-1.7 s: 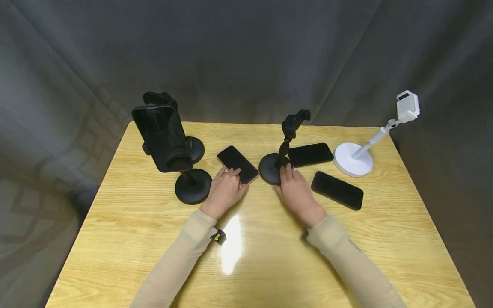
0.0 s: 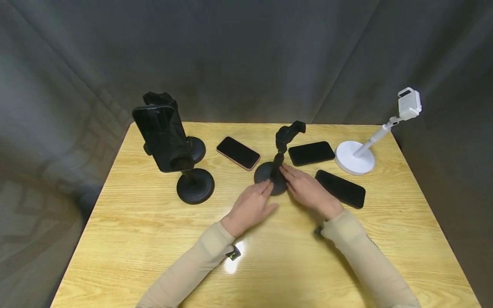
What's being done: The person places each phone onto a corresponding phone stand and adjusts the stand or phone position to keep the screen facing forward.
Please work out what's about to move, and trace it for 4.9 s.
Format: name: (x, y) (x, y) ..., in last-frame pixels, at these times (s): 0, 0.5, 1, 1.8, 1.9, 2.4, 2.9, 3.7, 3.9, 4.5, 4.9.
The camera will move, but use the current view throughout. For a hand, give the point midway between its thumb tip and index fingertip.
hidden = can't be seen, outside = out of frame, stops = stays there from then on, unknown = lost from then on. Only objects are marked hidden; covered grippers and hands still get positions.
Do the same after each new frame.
black phone stand with round base: (277, 164) (276, 165) (267, 171) (256, 172) (254, 172) (247, 172) (243, 171) (240, 169) stops
left hand: (278, 194) (276, 197) (264, 199) (252, 198) (250, 197) (245, 194) (241, 191) (240, 188) (240, 188) (237, 191) (234, 197)
right hand: (287, 176) (288, 177) (279, 186) (267, 192) (265, 192) (260, 193) (255, 193) (253, 189) (253, 189) (255, 184) (256, 171)

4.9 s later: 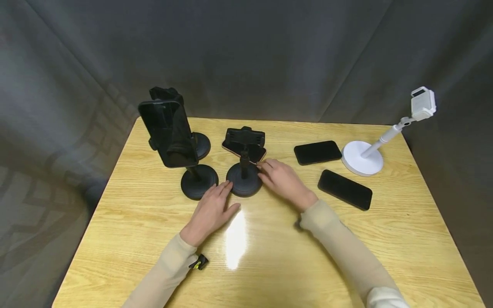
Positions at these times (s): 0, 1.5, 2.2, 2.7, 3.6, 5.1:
phone in pink case: (242, 150) (243, 148) (251, 151) (261, 156) (278, 170) (271, 203)
left hand: (238, 195) (241, 202) (243, 204) (246, 207) (249, 204) (262, 196)
right hand: (261, 169) (254, 147) (264, 154) (275, 162) (291, 173) (284, 196)

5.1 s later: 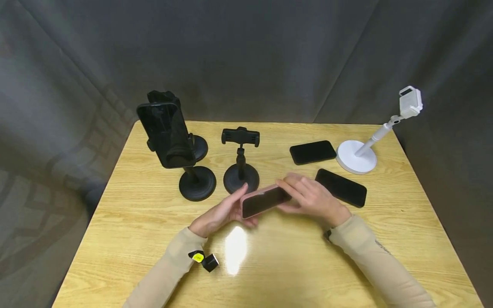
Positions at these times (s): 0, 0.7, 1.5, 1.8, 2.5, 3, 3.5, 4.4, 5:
phone in pink case: (266, 200) (259, 209) (258, 206) (258, 201) (256, 192) (258, 193) (261, 195) stops
left hand: (258, 194) (260, 207) (258, 212) (257, 212) (256, 198) (257, 199) (259, 202) (260, 201) (234, 169)
right hand: (280, 194) (276, 199) (273, 195) (275, 189) (276, 177) (273, 174) (269, 177) (268, 180) (267, 182)

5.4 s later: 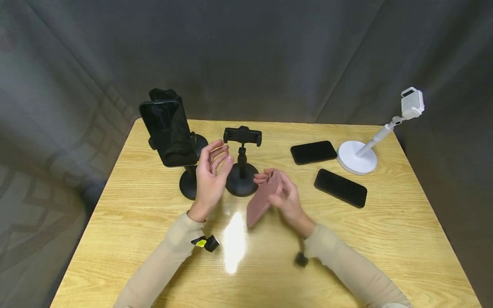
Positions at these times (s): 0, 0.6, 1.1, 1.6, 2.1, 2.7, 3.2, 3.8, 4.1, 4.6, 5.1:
phone in pink case: (263, 198) (262, 198) (262, 187) (260, 167) (254, 151) (252, 146) (250, 144) (249, 140) (248, 138) stops
black phone stand with round base: (242, 164) (241, 164) (242, 165) (241, 165) (240, 164) (240, 164) (240, 165) (241, 172) (241, 176) (240, 175) (240, 172)
left hand: (228, 149) (233, 128) (232, 131) (231, 133) (230, 133) (230, 133) (230, 133) (229, 133) stops
right hand: (268, 184) (262, 188) (261, 177) (258, 155) (252, 136) (250, 129) (246, 124) (244, 117) (245, 115) stops

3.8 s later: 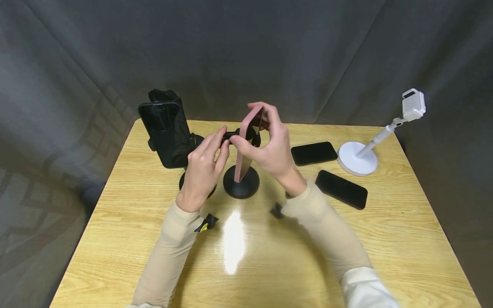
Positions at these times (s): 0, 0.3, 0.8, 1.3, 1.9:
phone in pink case: (249, 142) (248, 139) (247, 137) (247, 136) (244, 130)
right hand: (245, 119) (245, 116) (245, 114) (245, 113) (241, 107)

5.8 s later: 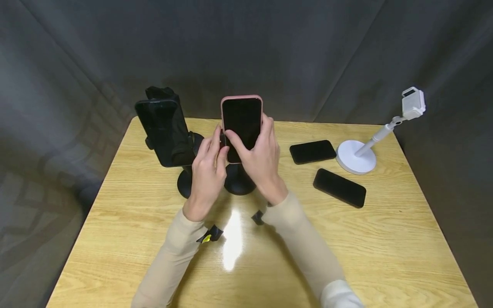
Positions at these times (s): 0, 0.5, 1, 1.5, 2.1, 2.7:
left hand: (224, 136) (228, 151) (227, 163) (224, 180) (198, 187) (177, 177)
right hand: (244, 122) (253, 137) (255, 150) (253, 166) (260, 173) (266, 178)

